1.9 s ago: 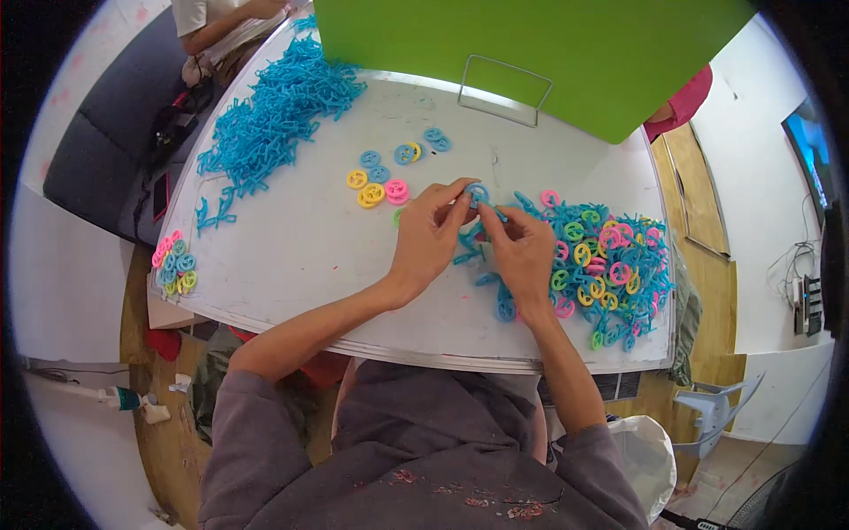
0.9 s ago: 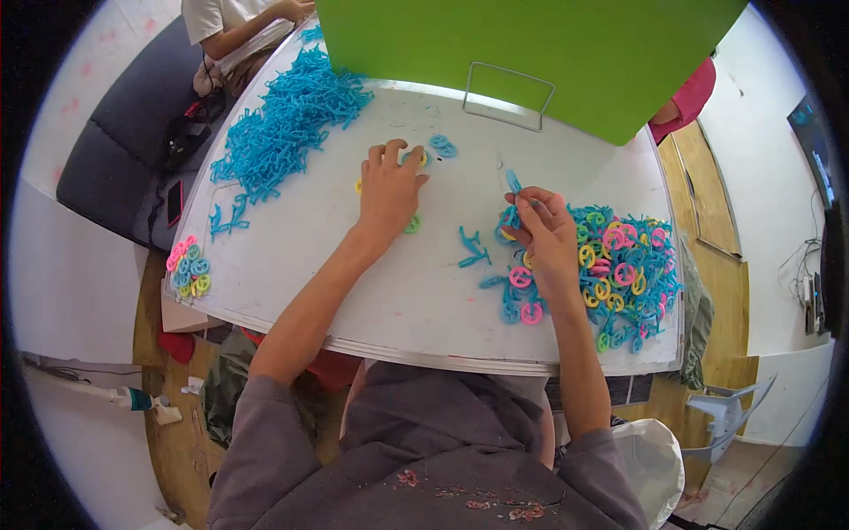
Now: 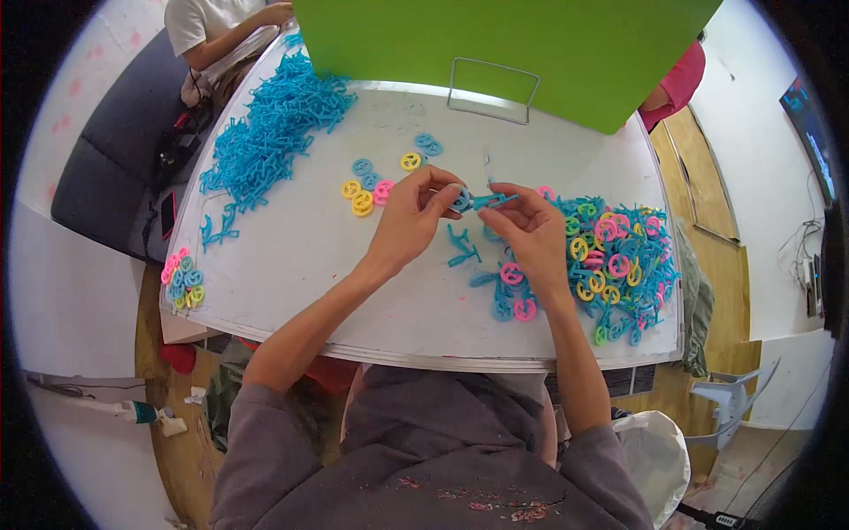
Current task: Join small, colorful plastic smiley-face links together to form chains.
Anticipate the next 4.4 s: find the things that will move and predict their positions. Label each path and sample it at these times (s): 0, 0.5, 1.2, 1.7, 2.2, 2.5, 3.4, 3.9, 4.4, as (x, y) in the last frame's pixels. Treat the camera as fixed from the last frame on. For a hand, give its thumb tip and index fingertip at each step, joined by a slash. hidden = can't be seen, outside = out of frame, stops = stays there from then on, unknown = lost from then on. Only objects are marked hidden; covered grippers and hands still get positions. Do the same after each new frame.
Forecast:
blue plastic connector: (491, 201) (484, 210) (484, 216) (481, 227) (477, 232) (479, 215) (484, 215) (487, 210) (500, 209)
light blue smiley ring: (460, 200) (460, 197) (458, 207) (456, 215) (452, 220) (455, 209) (463, 213) (461, 210) (472, 204)
left hand: (456, 187)/(461, 187) (457, 187)/(458, 189) (452, 197)/(452, 203) (454, 206)/(450, 210) (448, 211)/(446, 214) (451, 205)/(446, 207) (447, 205)/(453, 207) (445, 203)/(446, 207) (455, 202)/(464, 194)
right hand: (488, 207)/(491, 196) (486, 219)/(488, 208) (499, 224)/(491, 209) (495, 231)/(485, 215) (493, 234)/(478, 219) (478, 227)/(480, 215) (481, 216)/(475, 215) (481, 215)/(480, 210) (507, 215)/(501, 207)

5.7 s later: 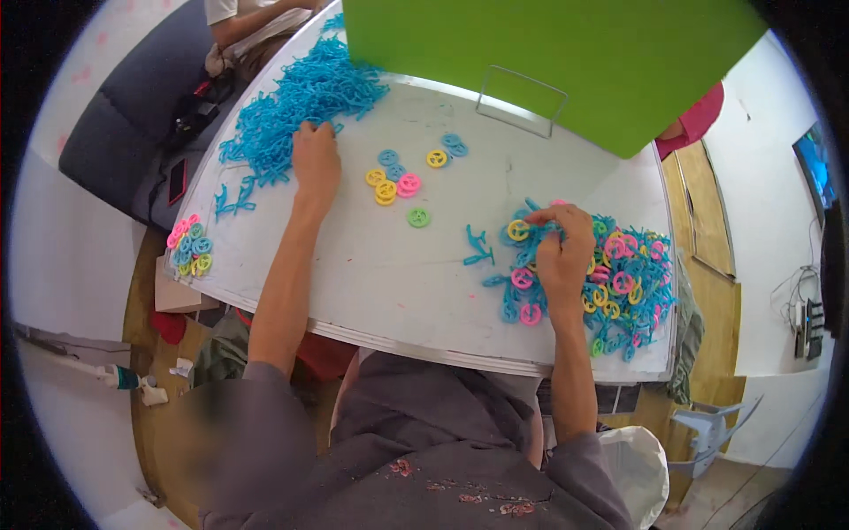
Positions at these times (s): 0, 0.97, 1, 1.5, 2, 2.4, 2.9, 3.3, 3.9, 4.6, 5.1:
blue plastic connector: (478, 246) (474, 238) (472, 231) (498, 216) (551, 188) (536, 200) (523, 214) (530, 210) (519, 216) (509, 223) (507, 225)
green smiley ring: (419, 217) (419, 217) (419, 217) (425, 217) (431, 216) (435, 216) (490, 212) (443, 209) hidden hidden (437, 192)
pink smiley ring: (409, 183) (409, 183) (409, 183) (409, 183) (409, 183) (409, 183) (409, 183) (431, 186) (473, 193) (479, 213) (477, 215)
left hand: (331, 141)/(329, 136) (345, 132)/(345, 126) (344, 133)/(344, 127) (493, 208)/(496, 199) (448, 193)/(443, 181) (436, 211)/(431, 199) (489, 205)/(487, 209) (446, 206)/(442, 199) (479, 195)/(477, 189) (489, 214)/(483, 216) (485, 215)/(478, 217)
right hand: (556, 239)/(540, 221) (489, 248)/(484, 228) (488, 247)/(483, 226) (505, 217)/(502, 205) (541, 198)/(546, 179) (534, 200)/(530, 190) (507, 222)/(517, 214) (521, 214)/(529, 209) (508, 220)/(521, 214) (501, 229)/(510, 221) (495, 230)/(509, 222)

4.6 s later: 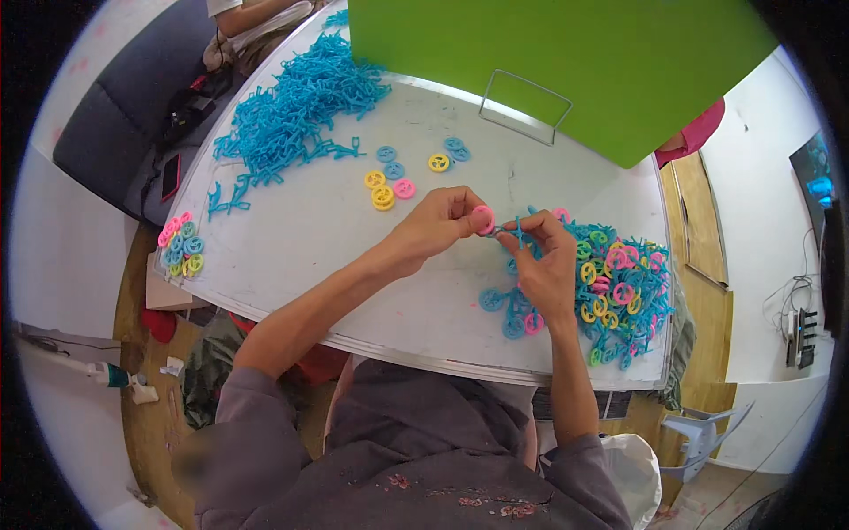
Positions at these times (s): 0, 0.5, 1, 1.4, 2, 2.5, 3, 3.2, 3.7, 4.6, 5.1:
blue plastic connector: (511, 231) (509, 233) (522, 216) (514, 224) (512, 227) (496, 236) (494, 236) (495, 235) (515, 230) (516, 228) (494, 229)
left hand: (491, 221)/(485, 223) (487, 222)/(480, 223) (492, 210)/(497, 205) (489, 210)/(492, 203) (485, 211)/(490, 199) (480, 207)/(489, 203) (479, 206)/(483, 199) (481, 205)/(482, 199) (470, 214)/(488, 199) (472, 215)/(487, 206) (464, 202)/(468, 195)
right hand: (503, 237)/(513, 229) (496, 237)/(511, 230) (511, 220)/(527, 194) (513, 227)/(514, 211) (506, 229)/(511, 219) (496, 225)/(495, 221) (498, 218)/(493, 216) (499, 217)/(493, 215) (511, 224)/(512, 209) (527, 231)/(518, 211) (505, 235)/(503, 213)

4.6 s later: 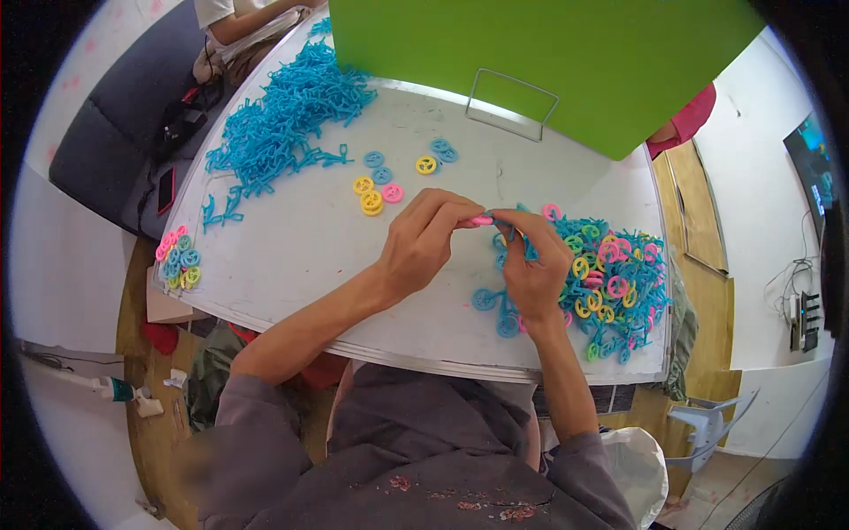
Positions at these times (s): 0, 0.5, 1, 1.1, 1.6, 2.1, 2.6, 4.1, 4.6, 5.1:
blue plastic connector: (504, 227) (482, 228) (484, 216) (486, 214) (484, 220) (484, 217) (496, 216) hidden hidden hidden
pink smiley ring: (391, 193) (391, 193) (433, 179) (450, 190) (459, 208) (464, 207) (470, 216) hidden hidden hidden
blue plastic connector: hidden hidden hidden hidden hidden hidden hidden hidden (330, 135) (495, 202)
left hand: (460, 215)/(474, 206) (453, 203)/(456, 196) (437, 183)/(432, 179) (453, 193)/(455, 192) (463, 205)/(463, 210) (460, 200)/(472, 194) (450, 214)/(474, 199) (348, 148)/(348, 133) (336, 147)/(328, 133) (478, 223)/(480, 201)
right hand: (516, 228)/(505, 209) (494, 234)/(491, 212) (490, 224)/(492, 211) (492, 222)/(495, 211) (496, 224)/(496, 215) (483, 227)/(488, 220) (495, 218)/(489, 216) (546, 235)/(552, 227) (547, 228)/(535, 198) (489, 224)/(498, 200)

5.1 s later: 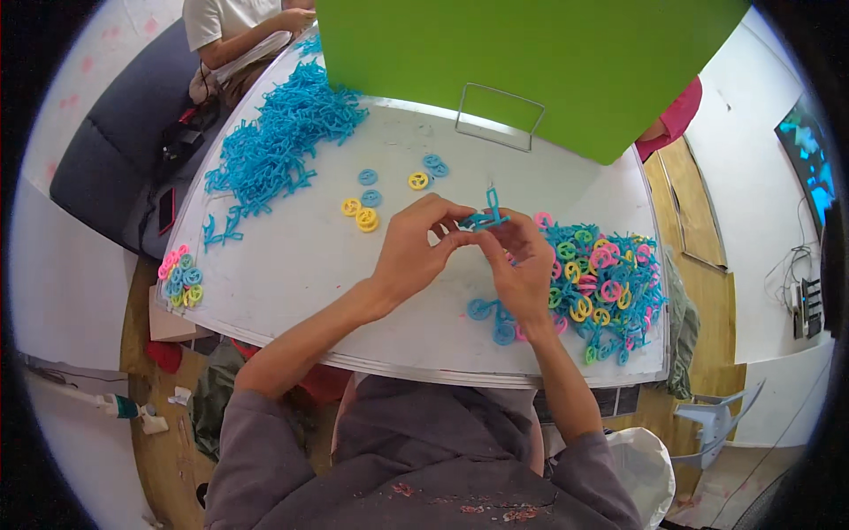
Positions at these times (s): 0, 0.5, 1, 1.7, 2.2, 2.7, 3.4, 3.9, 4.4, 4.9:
blue plastic connector: (486, 215) (504, 222) (496, 228) (486, 231) (484, 237) (488, 228) (485, 242) (449, 241) (475, 232) (478, 235)
light blue smiley ring: (371, 199) (371, 195) (464, 225) (462, 228) (458, 230) (463, 224) (468, 226) (455, 227) hidden hidden
light blue smiley ring: (367, 176) (367, 176) (367, 176) (367, 176) (367, 176) (367, 176) (367, 176) (367, 176) (367, 176) (454, 218)
left hand: (470, 235)/(472, 214) (372, 200)/(368, 186) (470, 226)/(469, 229) (468, 228)/(472, 230) (463, 236)/(468, 233) (457, 221)/(467, 213) (458, 226)/(463, 214) (451, 214)/(462, 216) (369, 176)/(365, 164) (452, 218)/(462, 216)
right hand: (481, 236)/(489, 212) (508, 218)/(501, 203) (485, 235)/(483, 222) (481, 242)/(481, 226) (476, 247)/(476, 235) (479, 234)/(487, 215) (484, 233)/(487, 230) (476, 250)/(469, 234) (478, 239)/(482, 221) (480, 241)/(484, 228)

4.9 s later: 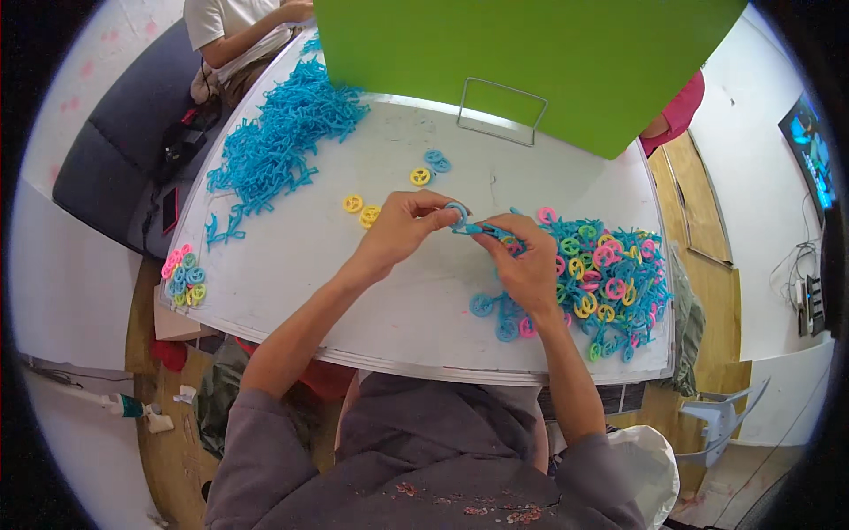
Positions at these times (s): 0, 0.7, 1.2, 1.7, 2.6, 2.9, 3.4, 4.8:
blue plastic connector: (480, 231) (480, 233) (486, 224) (486, 228) (495, 227) (489, 218) (550, 217) hidden
light blue smiley ring: (455, 213) (452, 219) (463, 220) (460, 224) (463, 223) (450, 218) (558, 233) hidden
yellow smiley ring: (371, 213) (371, 213) (371, 213) (371, 213) (371, 213) (371, 213) (371, 213) (408, 203)
left hand: (454, 213)/(463, 211) (454, 219)/(458, 220) (456, 214)/(473, 204) (449, 219)/(467, 209) (459, 226)/(481, 210) (455, 225)/(463, 212) (336, 175)/(331, 161) (413, 200)/(406, 198)
right hand: (483, 236)/(486, 224) (478, 239)/(481, 229) (481, 234)/(483, 226) (488, 230)/(480, 226) (494, 229)/(497, 220) (490, 234)/(491, 217) (546, 212)/(549, 210) (486, 234)/(491, 223)

